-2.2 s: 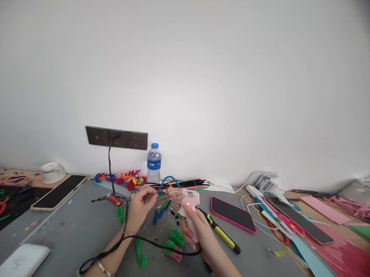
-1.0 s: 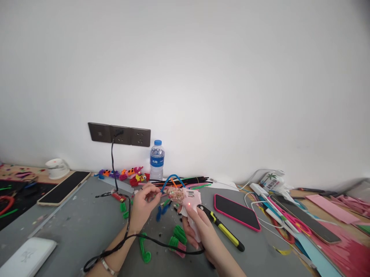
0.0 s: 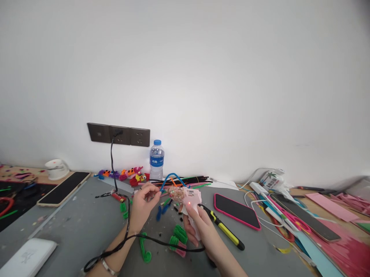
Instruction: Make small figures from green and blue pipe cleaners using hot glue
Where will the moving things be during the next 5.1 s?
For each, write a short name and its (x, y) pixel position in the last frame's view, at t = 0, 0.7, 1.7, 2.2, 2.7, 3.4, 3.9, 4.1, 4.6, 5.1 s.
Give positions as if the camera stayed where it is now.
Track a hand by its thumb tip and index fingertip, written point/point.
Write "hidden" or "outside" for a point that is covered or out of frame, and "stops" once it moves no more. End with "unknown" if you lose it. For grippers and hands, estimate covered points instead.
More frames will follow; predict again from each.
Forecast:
pink hot glue gun: (190, 202) (147, 221) (81, 222) stops
long blue pipe cleaner: (173, 175) (173, 175) (173, 175) (180, 190) (183, 193) (176, 194) (172, 196) (171, 196) (158, 227) (153, 231)
left hand: (159, 191)/(159, 196) (159, 192)/(159, 194) (162, 194)/(163, 196) (169, 202)/(167, 207) (171, 208)/(167, 213) (165, 198)/(164, 204) (162, 193)/(162, 200) (162, 193)/(160, 198) stops
right hand: (186, 202)/(183, 215) (140, 250)/(140, 222) (128, 207)/(123, 201) (179, 190)/(177, 191) (180, 192)/(181, 196) (179, 195)/(181, 201) (176, 196)/(179, 203) (175, 196)/(178, 203) (169, 198)/(172, 203) (167, 200)/(171, 205)

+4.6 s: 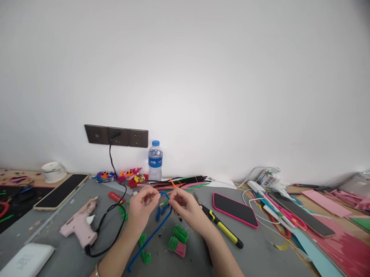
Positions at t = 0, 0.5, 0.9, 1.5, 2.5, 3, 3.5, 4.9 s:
long blue pipe cleaner: (157, 229) (153, 233) (149, 235) (134, 231) (140, 234) (137, 234) (137, 234) (132, 225)
right hand: (168, 199)/(172, 204) (166, 201)/(170, 206) (164, 202)/(168, 207) (160, 202)/(164, 208) stops

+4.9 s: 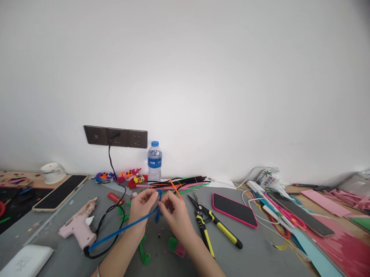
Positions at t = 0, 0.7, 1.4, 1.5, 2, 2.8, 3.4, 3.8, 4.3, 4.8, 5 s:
long blue pipe cleaner: (131, 225) (141, 231) (139, 232) (140, 232) (137, 235) (133, 233) (132, 228) (132, 228) (132, 228) (133, 229) (131, 223)
right hand: (160, 202)/(162, 208) (164, 196)/(165, 199) (164, 198)/(165, 201) stops

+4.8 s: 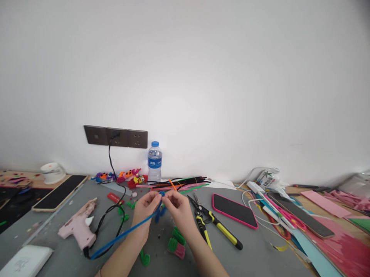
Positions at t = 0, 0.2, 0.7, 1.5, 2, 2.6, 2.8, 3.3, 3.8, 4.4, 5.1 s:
long blue pipe cleaner: (132, 229) (131, 223) (130, 217) (133, 218) (131, 214) (135, 220) (133, 218) (137, 220) (147, 237) (142, 235) (156, 186)
left hand: (164, 193)/(161, 199) (164, 193)/(160, 200) (165, 193)/(162, 205) (165, 193)/(162, 206) (165, 194)/(163, 205) (165, 195)/(162, 203) (166, 195)/(163, 203) (162, 191)/(162, 197) (168, 197)/(170, 202) (165, 196)/(159, 215) (169, 198)/(169, 202)
right hand: (162, 197)/(164, 202) (162, 196)/(164, 203) (163, 196)/(166, 200) (165, 195)/(165, 198) (165, 195)/(165, 199) (164, 195)/(164, 198) (164, 195)/(165, 198) (170, 192)/(170, 196) (174, 195)/(171, 199) (169, 203)/(165, 207) (177, 187)/(179, 195)

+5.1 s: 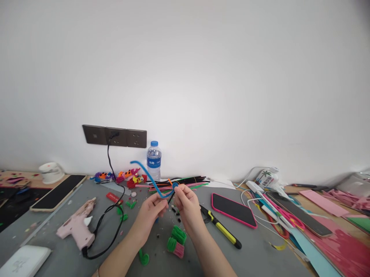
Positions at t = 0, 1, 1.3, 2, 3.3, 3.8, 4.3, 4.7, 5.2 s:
long blue pipe cleaner: (155, 185) (151, 183) (157, 178) (155, 178) (154, 177) (154, 179) (152, 179) stops
right hand: (176, 186)/(178, 194) (169, 190)/(172, 198) (168, 192)/(172, 199) (166, 193)/(170, 200) stops

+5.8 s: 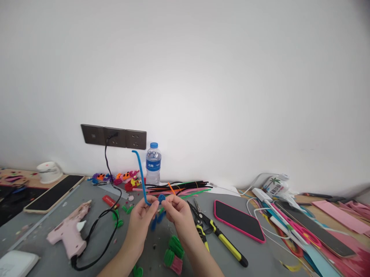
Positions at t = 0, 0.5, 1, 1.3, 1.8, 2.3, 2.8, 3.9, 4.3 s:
long blue pipe cleaner: (143, 185) (137, 192) (133, 194) (135, 193) (136, 191) (136, 192) (136, 193) (138, 194) (142, 190)
left hand: (158, 199)/(157, 204) (160, 200)/(157, 206) (157, 199)/(155, 208) (157, 199)/(154, 207) (158, 200)/(153, 210) (157, 199)/(153, 212) (157, 199)/(153, 212) (158, 201)/(153, 215) (158, 200)/(158, 207)

